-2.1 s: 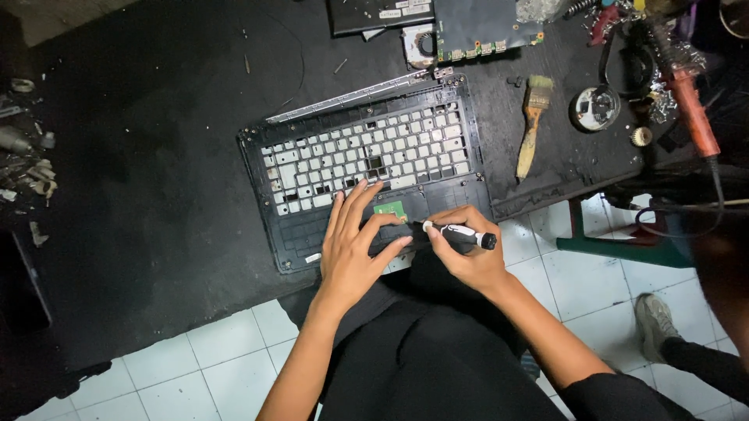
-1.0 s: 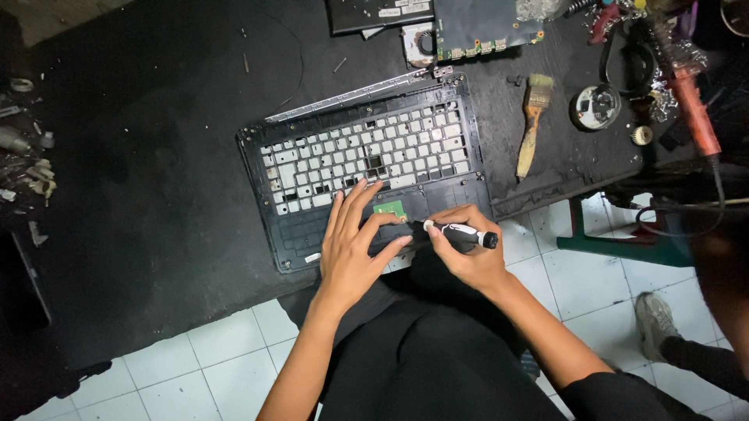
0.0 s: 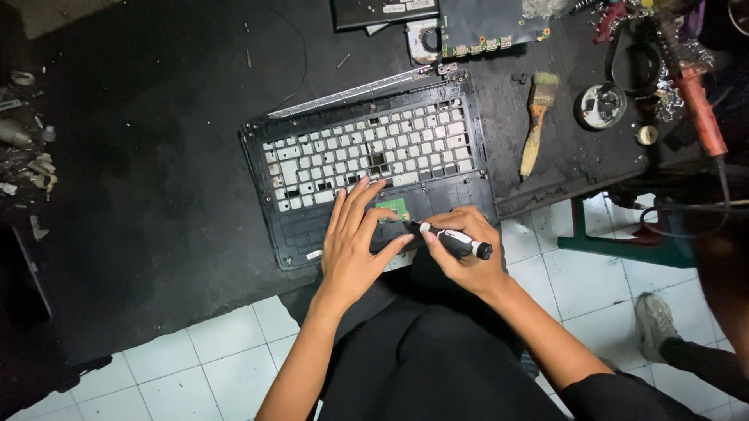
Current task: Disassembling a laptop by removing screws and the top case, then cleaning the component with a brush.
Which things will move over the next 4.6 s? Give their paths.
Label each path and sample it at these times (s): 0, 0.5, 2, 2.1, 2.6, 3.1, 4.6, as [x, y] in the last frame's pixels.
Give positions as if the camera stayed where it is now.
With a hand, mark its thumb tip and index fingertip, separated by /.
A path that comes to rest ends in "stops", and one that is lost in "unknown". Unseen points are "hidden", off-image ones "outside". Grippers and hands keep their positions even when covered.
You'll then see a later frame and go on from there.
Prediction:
black and white screwdriver: [452, 240] [458, 209] [465, 184] [467, 187] [422, 192] [405, 192] [511, 133]
black laptop top case: [370, 171] [370, 171] [370, 171] [370, 171] [370, 171] [370, 171] [384, 186]
left hand: [413, 238]/[397, 218] [413, 237]/[398, 224] [412, 236]/[395, 211] [402, 232]/[385, 211] [346, 211]/[341, 194] [351, 209]/[346, 192] [407, 265]/[410, 194]
right hand: [424, 229]/[434, 227] [435, 208]/[446, 205] [439, 187]/[443, 186] [445, 182]/[448, 181] [400, 191]/[411, 187] [378, 200]/[393, 187] [497, 215]/[508, 227]

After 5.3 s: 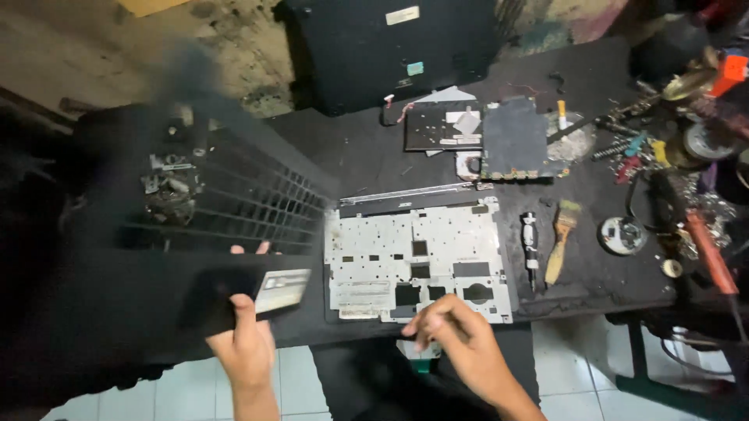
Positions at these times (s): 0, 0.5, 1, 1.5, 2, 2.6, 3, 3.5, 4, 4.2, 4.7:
black laptop top case: [217, 216] [446, 271] [457, 302] [454, 302] [374, 253] [429, 249] [451, 244] [436, 249] [442, 248] [447, 248] [437, 251]
wooden-handled paintbrush: [561, 240] [561, 240] [561, 240] [561, 240] [561, 240] [631, 226] [593, 263] [432, 334] [421, 340] [427, 330] [583, 206]
left hand: [238, 297]/[221, 256] [389, 345]/[373, 345] [356, 257]/[344, 237] [362, 252]/[367, 238] [241, 287]/[242, 255] [369, 311]/[367, 295] [386, 319]/[377, 298] [380, 312]/[375, 294] [383, 317]/[374, 298] [381, 320]/[370, 301] [379, 319]/[377, 304]
right hand: [430, 318]/[425, 331] [544, 269]/[542, 255] [560, 289]/[588, 272] [565, 289]/[568, 260] [559, 254]/[578, 270] [634, 277]/[639, 240] [615, 280]/[605, 248] [439, 350]/[432, 348] [415, 346]/[423, 336] [413, 332]/[432, 313] [587, 196]/[597, 193]

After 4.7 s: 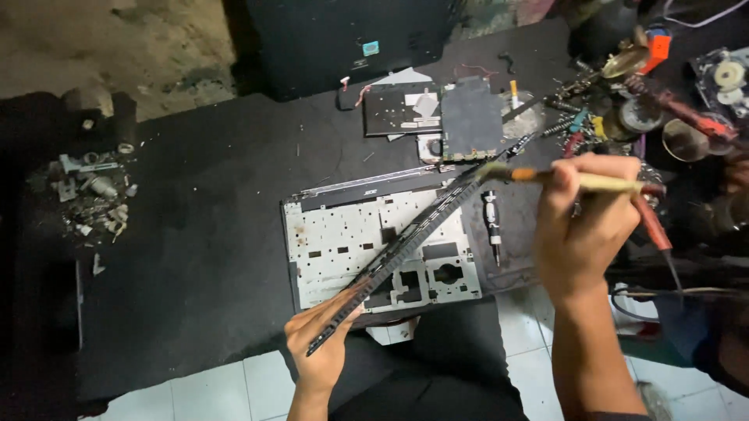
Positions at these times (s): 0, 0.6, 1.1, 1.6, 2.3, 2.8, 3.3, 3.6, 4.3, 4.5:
black laptop top case: [415, 237] [402, 241] [361, 217] [385, 246] [409, 247] [412, 241] [378, 239] [366, 239] [364, 245] [364, 250]
wooden-handled paintbrush: [562, 179] [477, 248] [503, 181] [469, 207] [373, 297] [358, 292] [409, 275] [437, 268] [476, 217] [451, 233]
left hand: [362, 314]/[359, 299] [350, 305]/[345, 292] [256, 279]/[269, 243] [279, 279]/[323, 251] [281, 281]/[328, 234] [284, 285]/[348, 242] [242, 287]/[301, 236] [236, 289]/[289, 237] [239, 282]/[284, 238] [242, 285]/[285, 242]
right hand: [568, 168]/[572, 165] [489, 238]/[481, 276] [510, 197]/[507, 175] [482, 213]/[471, 223] [378, 305]/[363, 290] [362, 300]/[354, 298] [422, 275]/[411, 279] [443, 274]/[436, 285] [482, 217]/[474, 232] [454, 229]/[445, 232]

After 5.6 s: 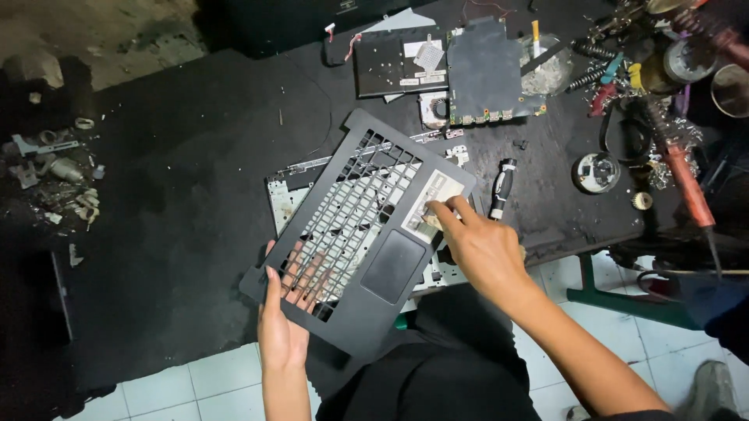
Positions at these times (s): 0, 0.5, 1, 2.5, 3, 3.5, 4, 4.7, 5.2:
wooden-handled paintbrush: [451, 228] [450, 228] [450, 228] [460, 203] [449, 205] [447, 204] [449, 198] [454, 209] [449, 190]
left hand: [267, 270]/[272, 242] [269, 269]/[290, 246] [266, 269]/[275, 243] [266, 269]/[292, 248] [265, 271]/[280, 247] [262, 271]/[271, 246] [264, 271]/[272, 244] [261, 269]/[284, 251] [262, 271]/[273, 246]
right hand: [466, 227]/[436, 204] [478, 234]/[438, 197] [474, 235]/[434, 196] [465, 211]/[443, 186] [448, 203]/[432, 193] [448, 200]/[433, 190] [439, 201]/[440, 189] [461, 197]/[443, 188] [441, 201]/[442, 186]

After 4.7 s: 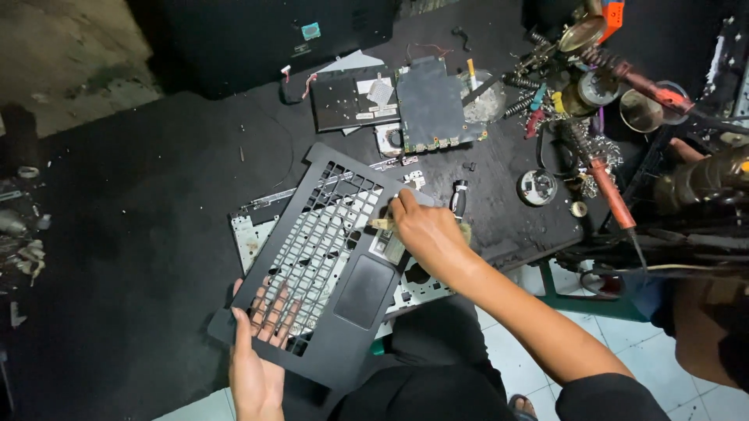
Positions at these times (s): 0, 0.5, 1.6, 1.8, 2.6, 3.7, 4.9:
wooden-handled paintbrush: [419, 229] [413, 213] [411, 236] [411, 239] [518, 275] [525, 317] [528, 314]
left hand: [232, 307]/[255, 286] [232, 309]/[242, 283] [230, 307]/[256, 288] [231, 309]/[259, 291] [232, 305]/[244, 285] [236, 306]/[236, 282] unknown
right hand: [424, 218]/[407, 211] [406, 223]/[405, 209] [423, 230]/[396, 217] [421, 230]/[396, 217] [492, 251]/[492, 250] [522, 281]/[544, 258] [517, 293]/[529, 270]

